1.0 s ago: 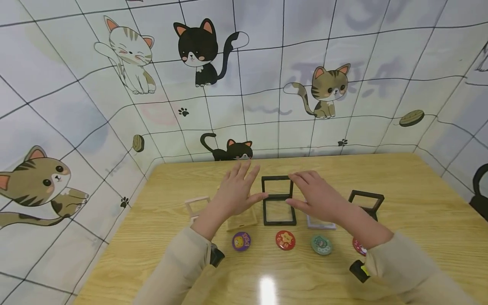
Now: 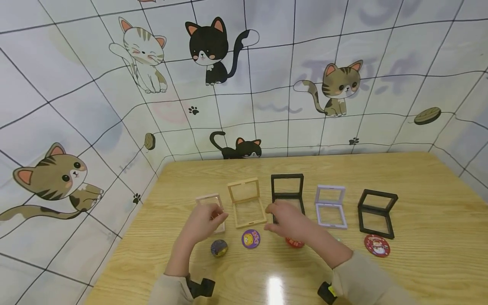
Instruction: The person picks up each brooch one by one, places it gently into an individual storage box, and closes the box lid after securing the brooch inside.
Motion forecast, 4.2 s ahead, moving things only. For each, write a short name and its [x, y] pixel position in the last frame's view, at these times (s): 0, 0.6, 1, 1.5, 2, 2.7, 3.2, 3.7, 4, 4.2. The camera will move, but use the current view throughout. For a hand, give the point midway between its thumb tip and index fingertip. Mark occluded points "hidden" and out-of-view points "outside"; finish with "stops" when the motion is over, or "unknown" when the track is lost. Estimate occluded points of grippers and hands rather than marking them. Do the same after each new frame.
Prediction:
grey-blue and yellow round brooch: [219, 248] [219, 248] [219, 248] [218, 247] [216, 248] [215, 243] [215, 237] [214, 233] [212, 228] [211, 225]
left hand: [229, 216] [215, 242] [217, 247] [217, 250] [215, 251] [214, 243] [212, 237] [212, 234] [210, 230] [208, 228]
right hand: [268, 220] [241, 236] [235, 252] [230, 254] [227, 252] [225, 247] [223, 239] [223, 234] [221, 228] [220, 227]

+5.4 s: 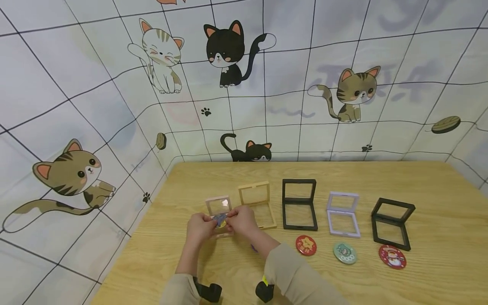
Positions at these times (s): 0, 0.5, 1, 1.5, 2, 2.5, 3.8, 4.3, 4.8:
left hand: [217, 225] [217, 224] [217, 226] [217, 226] [218, 226] [218, 227] [216, 228] [217, 227] [210, 207]
right hand: [229, 221] [228, 222] [229, 223] [229, 223] [229, 223] [228, 223] [230, 224] [234, 228] [233, 240]

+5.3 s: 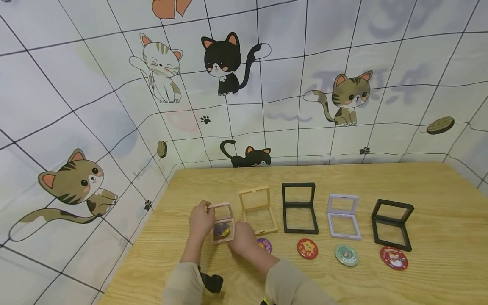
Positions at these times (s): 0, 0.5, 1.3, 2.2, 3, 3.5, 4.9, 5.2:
left hand: [215, 207] [216, 212] [216, 225] [220, 227] [221, 229] [221, 229] [256, 242] [259, 245]
right hand: [235, 240] [232, 237] [235, 239] [236, 239] [234, 238] [234, 239] [269, 234] [275, 238]

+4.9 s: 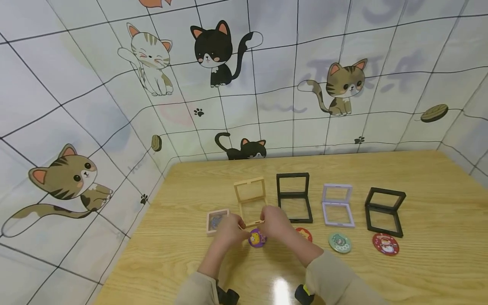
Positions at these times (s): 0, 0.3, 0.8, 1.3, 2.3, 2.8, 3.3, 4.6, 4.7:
purple and yellow round brooch: [257, 238] [257, 238] [258, 237] [258, 237] [258, 234] [257, 228] [255, 223] [253, 212] [253, 211]
left hand: [250, 234] [254, 236] [255, 242] [255, 241] [253, 234] [253, 228] [253, 223] [250, 214] [250, 213]
right hand: [264, 225] [269, 229] [270, 237] [269, 239] [269, 235] [268, 229] [265, 225] [262, 213] [262, 213]

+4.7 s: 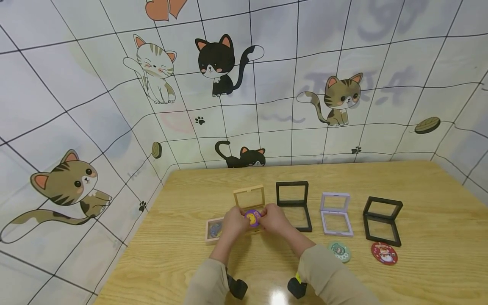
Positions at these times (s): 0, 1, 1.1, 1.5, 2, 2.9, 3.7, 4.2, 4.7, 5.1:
left hand: [250, 220] [250, 219] [250, 220] [249, 221] [250, 220] [250, 222] [249, 223] [242, 216] [233, 190] [240, 192]
right hand: [262, 220] [263, 218] [263, 219] [264, 219] [264, 220] [264, 220] [265, 220] [268, 221] [267, 232] [267, 231]

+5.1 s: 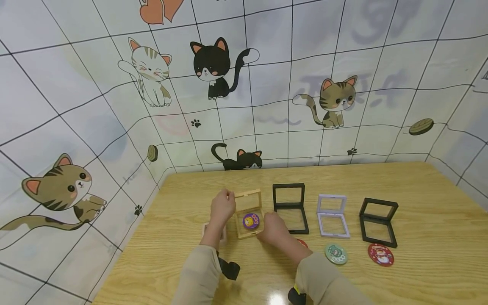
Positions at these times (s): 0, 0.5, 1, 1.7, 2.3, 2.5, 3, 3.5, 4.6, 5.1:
left hand: [237, 194] [241, 207] [242, 215] [245, 220] [249, 221] [250, 222] [250, 224] [251, 225] [290, 245] [295, 253]
right hand: [264, 234] [264, 233] [264, 234] [264, 232] [267, 235] [267, 234] [267, 234] [266, 234] [303, 240] [307, 251]

